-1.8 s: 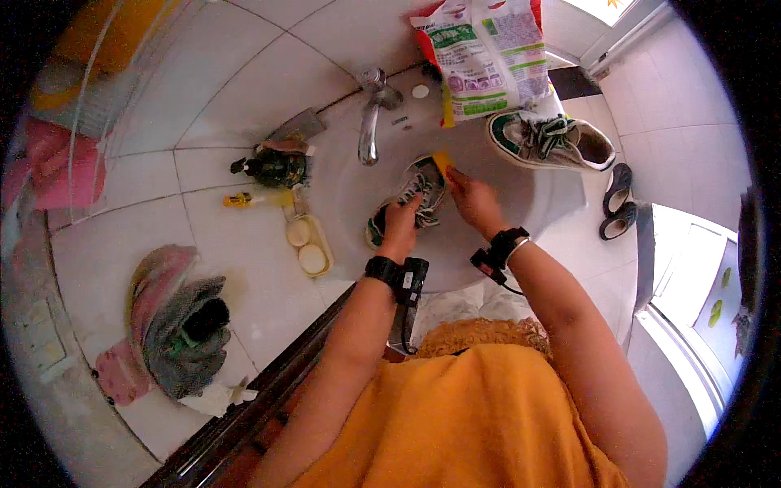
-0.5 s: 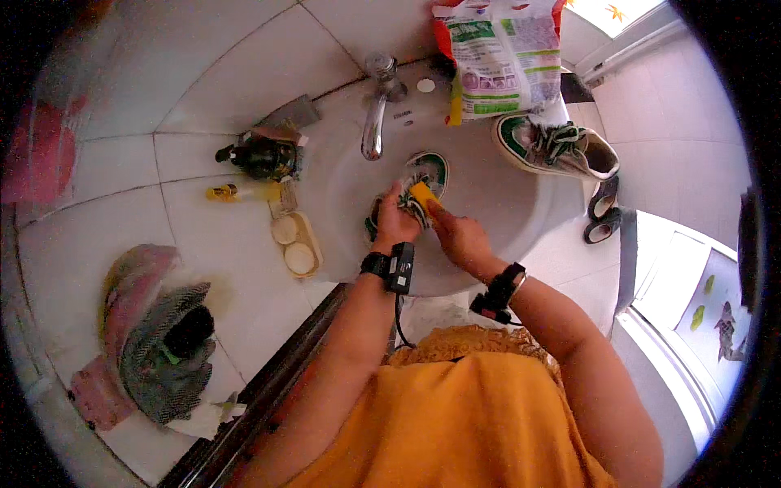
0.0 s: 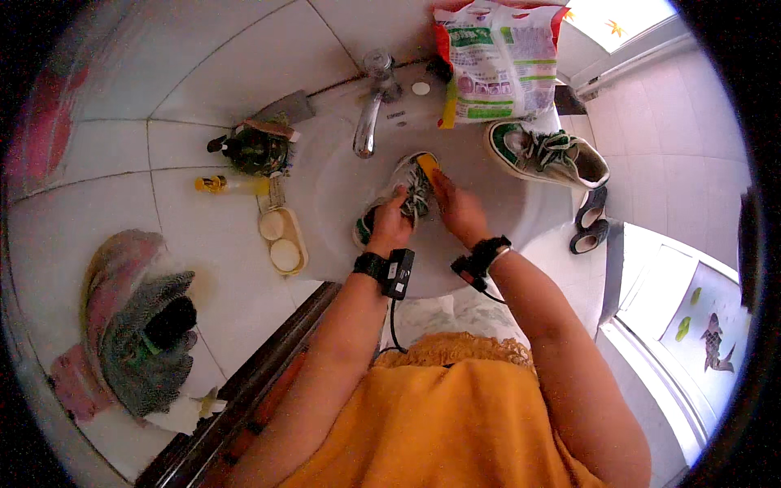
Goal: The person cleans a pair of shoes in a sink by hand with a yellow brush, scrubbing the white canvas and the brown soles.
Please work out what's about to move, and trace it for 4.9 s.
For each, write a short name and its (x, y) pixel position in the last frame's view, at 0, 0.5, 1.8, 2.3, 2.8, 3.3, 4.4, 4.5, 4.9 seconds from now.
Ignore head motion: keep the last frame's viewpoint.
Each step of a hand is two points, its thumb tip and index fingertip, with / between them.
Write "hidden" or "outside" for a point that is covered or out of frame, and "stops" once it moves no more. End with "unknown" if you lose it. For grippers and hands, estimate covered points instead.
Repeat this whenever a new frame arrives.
green and white canvas sneaker with brown sole: (403, 195) (412, 227) (409, 231) (410, 230) (389, 235) (402, 243) stops
yellow scrub brush: (428, 167) (461, 191) (449, 207) (448, 208) (434, 213) (431, 198) (413, 188) (416, 182) (413, 181)
left hand: (398, 183)/(410, 179) (416, 223)/(416, 219) (417, 229)/(419, 223) (420, 233)/(421, 230) (403, 255)/(400, 236) (425, 275)/(418, 239) stops
right hand: (437, 195)/(436, 179) (476, 218)/(467, 196) (469, 232)/(461, 212) (464, 233)/(456, 212) (457, 234)/(452, 217) (443, 217)/(439, 210) (426, 203)/(424, 196) (425, 197)/(426, 192) (419, 195)/(414, 188)

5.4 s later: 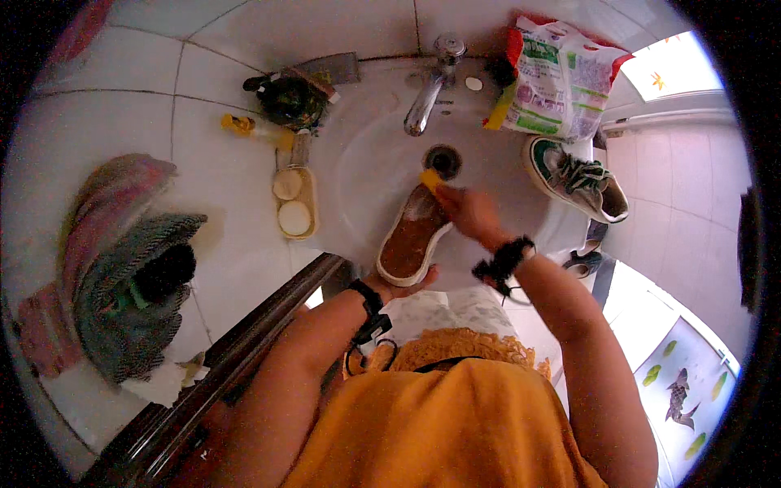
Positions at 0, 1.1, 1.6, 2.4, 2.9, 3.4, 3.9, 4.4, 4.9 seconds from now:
yellow scrub brush: (433, 183) (435, 200) (435, 178) (437, 211) (450, 205) (441, 208) (419, 181) (447, 177) (452, 176)
left hand: (435, 268)/(435, 231) (414, 255)/(423, 236) (430, 261)/(434, 240) (432, 264)/(435, 250) (433, 264)/(434, 245) (430, 267)/(429, 251) (430, 264)/(431, 248) (437, 268)/(434, 243) (431, 263)/(432, 244)
right hand: (446, 199)/(444, 188) (449, 215)/(444, 202) (440, 194)/(437, 186) (456, 222)/(453, 212) (463, 222)/(459, 210) (451, 226)/(448, 216) (428, 195)/(424, 182) (455, 190)/(452, 182) (459, 185)/(460, 183)

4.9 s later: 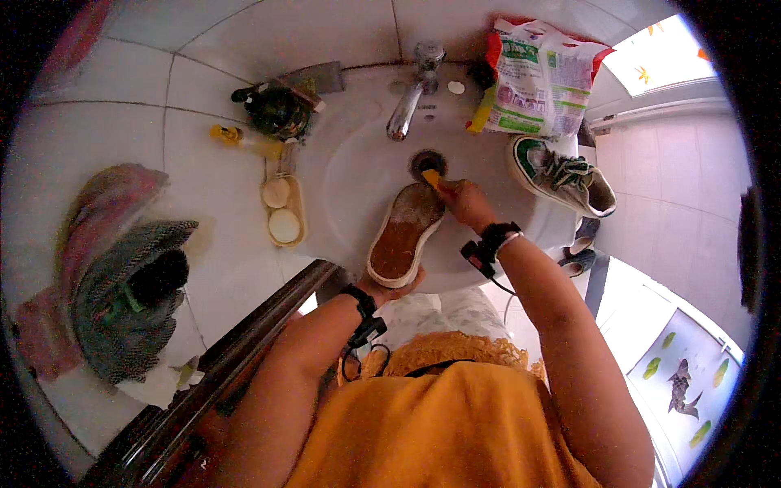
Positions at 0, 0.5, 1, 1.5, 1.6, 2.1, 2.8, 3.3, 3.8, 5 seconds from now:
green and white canvas sneaker with brown sole: (404, 235) (401, 236) (395, 230) (410, 224) (418, 217) (413, 218) (407, 219) (396, 227) (397, 230) (404, 237)
yellow scrub brush: (433, 181) (420, 179) (431, 177) (469, 197) (473, 196) (431, 104) (407, 59) (390, 144) (396, 234) (392, 186)
left hand: (417, 268)/(418, 249) (384, 239)/(402, 234) (380, 236)/(400, 233) (389, 237)/(392, 239) (382, 216)/(389, 217) (401, 229)/(396, 204) (392, 231)/(393, 208) (384, 236)/(377, 213) (381, 234)/(366, 213) (388, 235)/(380, 213)
right hand: (441, 189)/(442, 187) (427, 190)/(428, 182) (438, 183)/(445, 178) (458, 224)/(451, 219) (453, 226)/(450, 209) (453, 127)/(462, 111) (450, 70)/(442, 51) (406, 146)/(403, 159) (430, 251)/(405, 235) (407, 206)/(395, 188)

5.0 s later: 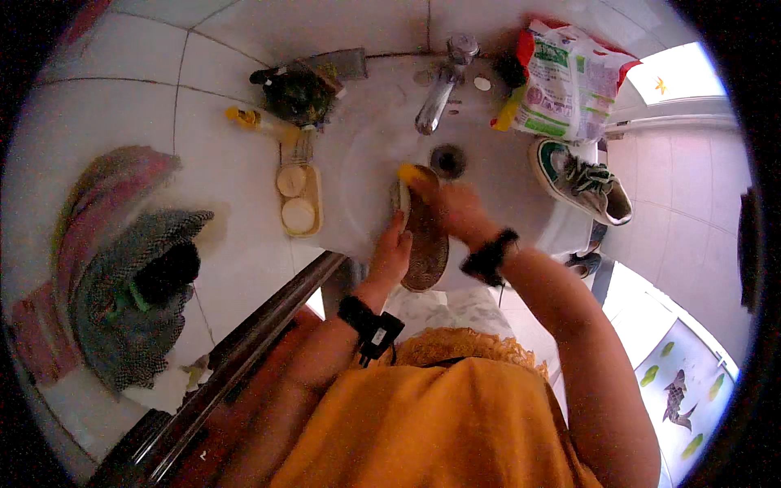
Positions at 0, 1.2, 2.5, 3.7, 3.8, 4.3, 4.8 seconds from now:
green and white canvas sneaker with brown sole: (423, 232) (427, 231) (391, 215) (420, 231) (423, 225) stops
yellow scrub brush: (415, 178) (427, 170) (477, 188) (425, 222) (421, 187) (417, 165) (410, 159)
left hand: (408, 228)/(399, 205) (410, 231)/(403, 210) (357, 225)/(378, 218) (403, 228)/(397, 206) (405, 226)/(399, 203) stops
right hand: (429, 200)/(418, 180) (438, 186)/(432, 173) (501, 207)/(490, 191) (459, 247)/(438, 226) (446, 214)/(432, 194) (430, 187)/(423, 175) (425, 178)/(419, 161)

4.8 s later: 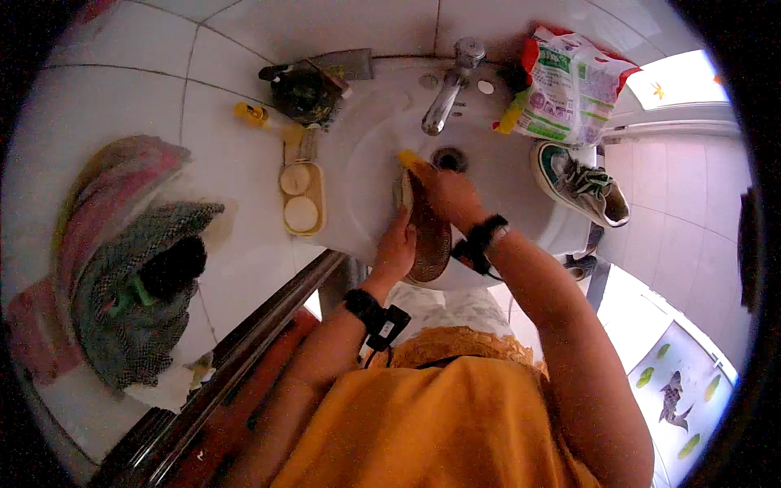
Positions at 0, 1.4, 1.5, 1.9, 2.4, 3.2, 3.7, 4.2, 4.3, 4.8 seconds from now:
green and white canvas sneaker with brown sole: (427, 227) (428, 223) (429, 223) (421, 222) (426, 216) (428, 214) (430, 192) (425, 197) (427, 187) (430, 192)
yellow scrub brush: (410, 161) (421, 186) (422, 159) (436, 166) (461, 144) (474, 89) (445, 214) (445, 240) (423, 201) (427, 216)
right hand: (425, 180)/(419, 164) (440, 211)/(428, 191) (436, 183)/(429, 166) (448, 180)/(444, 190) (484, 141)/(481, 147) (478, 74)/(471, 55) (469, 248)/(458, 230) (463, 262)/(451, 245) (446, 237)/(435, 217) (444, 241)/(433, 223)

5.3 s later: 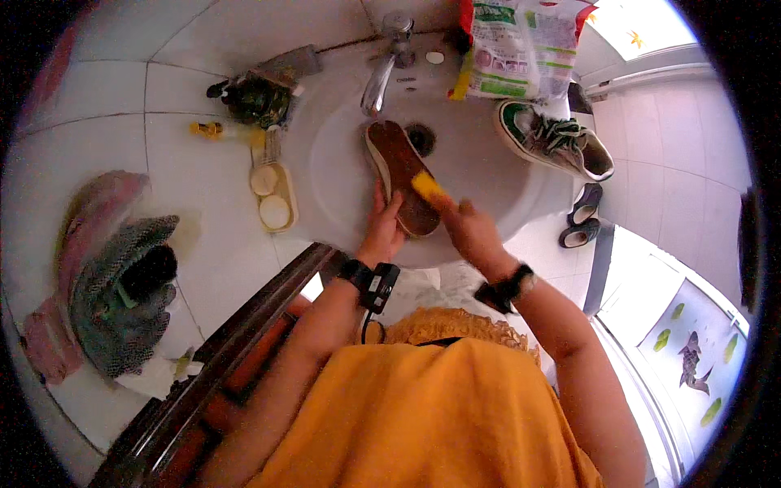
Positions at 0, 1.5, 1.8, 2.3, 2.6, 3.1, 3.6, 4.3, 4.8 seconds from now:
green and white canvas sneaker with brown sole: (402, 176) (402, 201) (405, 199) (406, 182) (416, 179) (409, 176) (409, 182) (405, 150) (380, 147)
yellow scrub brush: (428, 188) (415, 175) (421, 148) (421, 181) (431, 150) (421, 164) (418, 138) (434, 144) (391, 143)
left hand: (397, 189)/(386, 173) (379, 200)/(394, 197) (381, 197)/(397, 195) (384, 182)/(400, 179) (396, 174)/(414, 170) (400, 181)/(418, 172) (390, 160)/(399, 161) (436, 168)/(381, 118) (422, 158)/(365, 123)
right hand: (451, 217)/(440, 196) (434, 189)/(427, 176) (438, 166)/(435, 151) (449, 219)/(437, 195) (450, 181)/(441, 158) (446, 200)/(433, 171) (437, 164)/(432, 140) (453, 188)/(448, 155) (421, 184)/(406, 152)

